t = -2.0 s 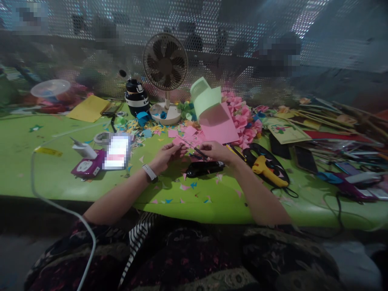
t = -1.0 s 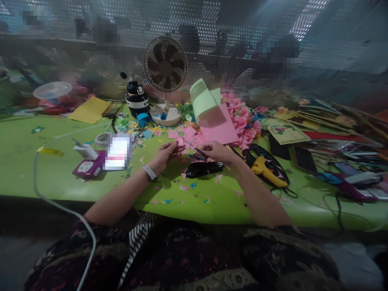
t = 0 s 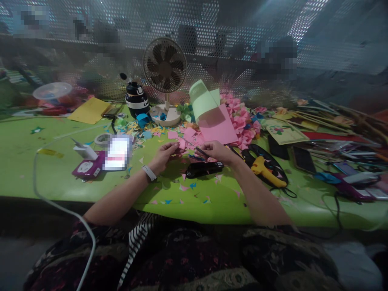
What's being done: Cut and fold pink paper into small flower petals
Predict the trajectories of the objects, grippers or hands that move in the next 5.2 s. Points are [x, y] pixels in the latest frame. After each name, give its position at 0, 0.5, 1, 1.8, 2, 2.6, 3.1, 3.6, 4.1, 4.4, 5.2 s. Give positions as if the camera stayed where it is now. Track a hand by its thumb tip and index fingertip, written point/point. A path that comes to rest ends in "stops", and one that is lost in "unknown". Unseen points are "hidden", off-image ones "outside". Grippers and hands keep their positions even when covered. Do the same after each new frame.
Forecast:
small dark-handled scissors: [197, 149] [198, 146] [198, 146] [198, 146] [198, 146] [193, 147] [189, 147] [191, 147] [192, 151] stops
small pink paper piece: [181, 145] [178, 144] [176, 144] [168, 154] [177, 151] [180, 144] stops
left hand: [181, 143]/[179, 146] [175, 138]/[177, 145] [181, 146]/[178, 141] [173, 147]/[171, 141] [180, 158]/[177, 155] [181, 147]/[176, 146] stops
right hand: [195, 153]/[204, 156] [198, 151]/[203, 152] [202, 152]/[206, 152] [201, 151]/[205, 151] [200, 151]/[204, 151] [193, 151]/[196, 152] [193, 154]/[195, 154] [192, 154]/[195, 154] [191, 156]/[195, 158] stops

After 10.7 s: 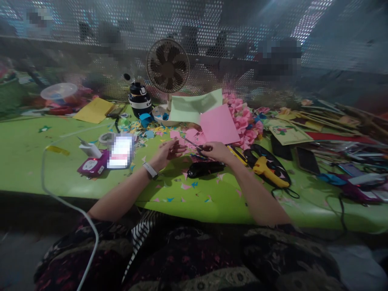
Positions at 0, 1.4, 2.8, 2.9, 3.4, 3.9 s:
small pink paper piece: [181, 145] [187, 140] [187, 149] stops
left hand: [179, 139]/[180, 144] [183, 142]/[183, 137] [186, 150]/[188, 148] [188, 150]/[188, 149] [186, 146]/[184, 147] [186, 149]/[184, 151]
right hand: [200, 152]/[204, 154] [191, 144]/[192, 147] [186, 155]/[191, 152] [186, 154]/[192, 151] [191, 148]/[195, 141] [192, 148]/[194, 141]

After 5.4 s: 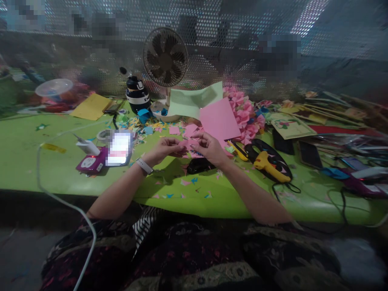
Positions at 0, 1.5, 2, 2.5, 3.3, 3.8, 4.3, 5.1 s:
small dark-handled scissors: [198, 142] [198, 144] [201, 144] [198, 146] [195, 147] [195, 147] [196, 147] [198, 151]
small pink paper piece: [189, 145] [183, 142] [184, 150] [184, 150] [184, 150] [184, 150] [183, 150] [182, 155]
left hand: [185, 147]/[184, 148] [183, 138]/[179, 144] [185, 150]/[181, 152] [184, 151]/[181, 153] [184, 150]/[183, 152] [184, 150]/[182, 152] [184, 150]/[182, 152] [182, 157]/[183, 157]
right hand: [190, 146]/[191, 139] [203, 152]/[204, 147] [206, 152]/[209, 151] [198, 155]/[202, 154] [196, 155]/[203, 156] [196, 154]/[202, 155] [198, 155]/[205, 156] [203, 159]/[207, 157]

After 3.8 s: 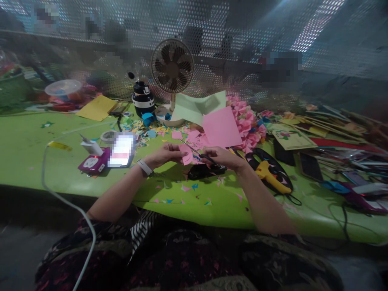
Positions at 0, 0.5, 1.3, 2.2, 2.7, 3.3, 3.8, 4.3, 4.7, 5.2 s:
small dark-handled scissors: [198, 153] [198, 153] [200, 157] [204, 155] [198, 145] [188, 149] [184, 146] [181, 145] [181, 144] [185, 146]
small pink paper piece: [186, 155] [185, 155] [184, 160] [182, 164] [176, 137] [170, 131] stops
left hand: [186, 155]/[184, 157] [186, 156]/[184, 157] [184, 162]/[184, 162] [182, 165]/[179, 166] [178, 137]/[177, 137] [169, 130]/[168, 131] stops
right hand: [199, 161]/[204, 161] [200, 162]/[206, 162] [205, 166]/[208, 163] [206, 163]/[210, 160] [193, 152]/[199, 155] [179, 152]/[189, 156] [177, 149]/[188, 155] [175, 148]/[186, 154] [175, 148]/[186, 155] [178, 150]/[190, 155]

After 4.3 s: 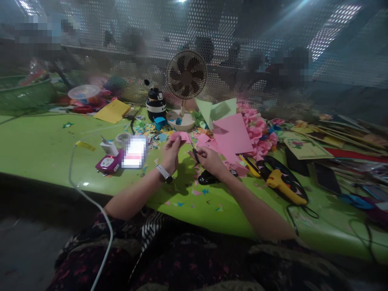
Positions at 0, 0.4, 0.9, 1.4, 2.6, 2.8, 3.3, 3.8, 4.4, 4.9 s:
small dark-handled scissors: [193, 150] [193, 149] [197, 150] [204, 151] [207, 148] [205, 148] [204, 151] [205, 149] [205, 150] [207, 153]
small pink paper piece: [181, 137] [181, 137] [183, 137] [185, 136] [187, 140] [188, 140] [189, 143] [197, 146] [199, 153] [194, 158]
left hand: [181, 136]/[180, 138] [182, 137]/[180, 139] [182, 137]/[181, 136] [184, 137]/[183, 137] [188, 140]/[187, 140] [189, 140]/[187, 140] [191, 143]/[189, 143] [195, 147]/[192, 146] [195, 155]/[193, 155] [194, 159]/[191, 158]
right hand: [187, 152]/[197, 159] [188, 152]/[197, 159] [191, 154]/[201, 160] [198, 154]/[206, 159] [205, 152]/[211, 155] [207, 153]/[212, 156] [209, 155]/[213, 157] [194, 149]/[199, 150] [201, 156]/[205, 157] [209, 153]/[212, 154]

